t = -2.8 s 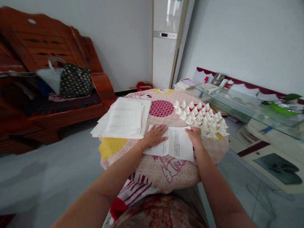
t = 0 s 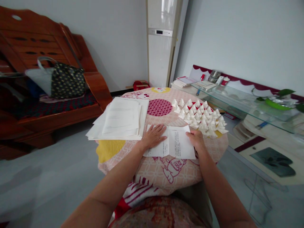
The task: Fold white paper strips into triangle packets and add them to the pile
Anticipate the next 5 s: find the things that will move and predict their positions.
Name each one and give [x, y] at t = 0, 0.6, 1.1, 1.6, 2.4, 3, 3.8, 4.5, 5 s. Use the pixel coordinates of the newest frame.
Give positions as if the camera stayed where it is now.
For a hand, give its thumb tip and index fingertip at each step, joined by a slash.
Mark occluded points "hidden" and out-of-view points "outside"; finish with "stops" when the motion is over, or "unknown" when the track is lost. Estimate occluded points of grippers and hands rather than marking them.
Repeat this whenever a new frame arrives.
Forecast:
white printed paper piece: [181, 142] [182, 142] [182, 142] [182, 142] [184, 141] [184, 141] [187, 141] [187, 141] [182, 139]
white printed paper piece: [157, 141] [158, 141] [158, 141] [158, 140] [158, 139] [158, 139] [157, 138] [157, 122] [155, 112]
left hand: [165, 137]/[166, 128] [165, 138]/[164, 128] [164, 138]/[164, 129] [164, 138]/[164, 128] [164, 137]/[164, 128] [164, 137]/[164, 128] [165, 160]/[172, 141] [159, 130]/[167, 125] [160, 119]/[164, 112]
right hand: [187, 133]/[188, 138] [188, 135]/[191, 141] [189, 136]/[191, 141] [189, 140]/[192, 145] [190, 144]/[190, 142] [190, 149]/[189, 142] [195, 149]/[193, 141] [194, 149]/[192, 141] [190, 147]/[187, 140]

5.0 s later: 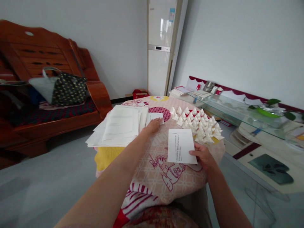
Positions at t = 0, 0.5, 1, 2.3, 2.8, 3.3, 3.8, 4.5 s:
white printed paper piece: [181, 146] [169, 141] [168, 136] [168, 140] [168, 140] [167, 140] [168, 139] [171, 140]
left hand: [159, 127]/[163, 120] [157, 153]/[166, 132] [162, 141]/[165, 142] [158, 138]/[155, 128] [158, 138]/[155, 129] [158, 138]/[155, 130] [158, 138]/[156, 130] [164, 141]/[167, 138]
right hand: [189, 153]/[186, 146] [177, 143]/[174, 136] [181, 143]/[178, 138] [175, 141]/[174, 140] stops

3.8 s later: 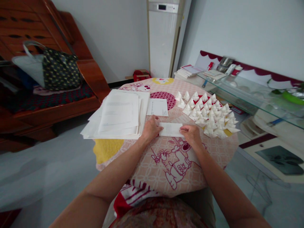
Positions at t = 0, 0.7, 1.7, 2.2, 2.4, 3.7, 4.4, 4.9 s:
left hand: [160, 128]/[158, 119] [167, 131]/[171, 129] [168, 136]/[173, 130] [169, 135]/[173, 129] [169, 135]/[173, 129] [157, 129]/[166, 127] [164, 128]/[167, 126] [165, 136]/[167, 137]
right hand: [180, 131]/[178, 130] [181, 131]/[180, 129] [174, 136]/[172, 137] [188, 138]/[186, 138] [184, 134]/[181, 134] [169, 138]/[168, 137] [180, 130]/[176, 130] [177, 137]/[179, 141]

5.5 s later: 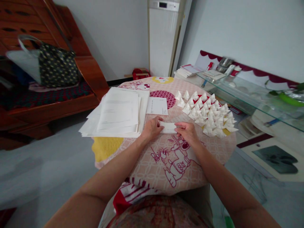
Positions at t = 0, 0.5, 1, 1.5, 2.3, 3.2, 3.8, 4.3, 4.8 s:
left hand: [161, 127]/[162, 122] [159, 127]/[160, 120] [160, 127]/[159, 120] [159, 127]/[160, 119] [166, 131]/[169, 127] [165, 131]/[170, 126] [166, 132]/[168, 124] [155, 132]/[167, 126] [166, 135]/[171, 122]
right hand: [175, 129]/[173, 124] [175, 130]/[173, 128] [175, 130]/[172, 127] [174, 130]/[173, 127] [175, 131]/[173, 128] [178, 134]/[179, 133] [172, 133]/[174, 133] [174, 134]/[175, 133] [175, 132]/[174, 130]

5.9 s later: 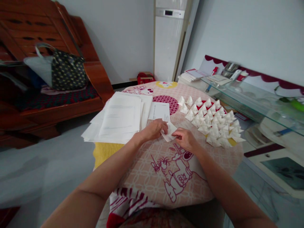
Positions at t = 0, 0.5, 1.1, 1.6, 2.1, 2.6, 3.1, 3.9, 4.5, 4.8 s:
left hand: [159, 132]/[166, 137] [163, 138]/[168, 142] [162, 136]/[165, 141] [160, 137]/[166, 142] [167, 136]/[165, 138] [166, 133]/[165, 135] [165, 133]/[165, 134] [165, 133]/[165, 134] [164, 135]/[167, 130] [159, 133]/[166, 129]
right hand: [177, 139]/[171, 138] [174, 134]/[172, 127] [182, 137]/[179, 133] [174, 143]/[168, 145] [175, 144]/[169, 147] [176, 145]/[171, 149] [176, 145]/[171, 150] stops

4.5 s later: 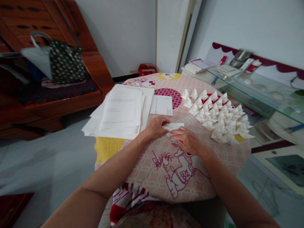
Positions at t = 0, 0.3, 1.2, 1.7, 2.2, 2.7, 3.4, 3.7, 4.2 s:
left hand: [166, 130]/[169, 125] [161, 128]/[168, 124] [158, 126]/[166, 127] [165, 132]/[171, 134] [166, 139]/[172, 140] [167, 141]/[171, 142] stops
right hand: [177, 139]/[172, 143] [176, 139]/[172, 143] [175, 138]/[170, 142] [178, 139]/[173, 142] [182, 139]/[178, 141] [178, 130]/[177, 133] [173, 128]/[173, 132] stops

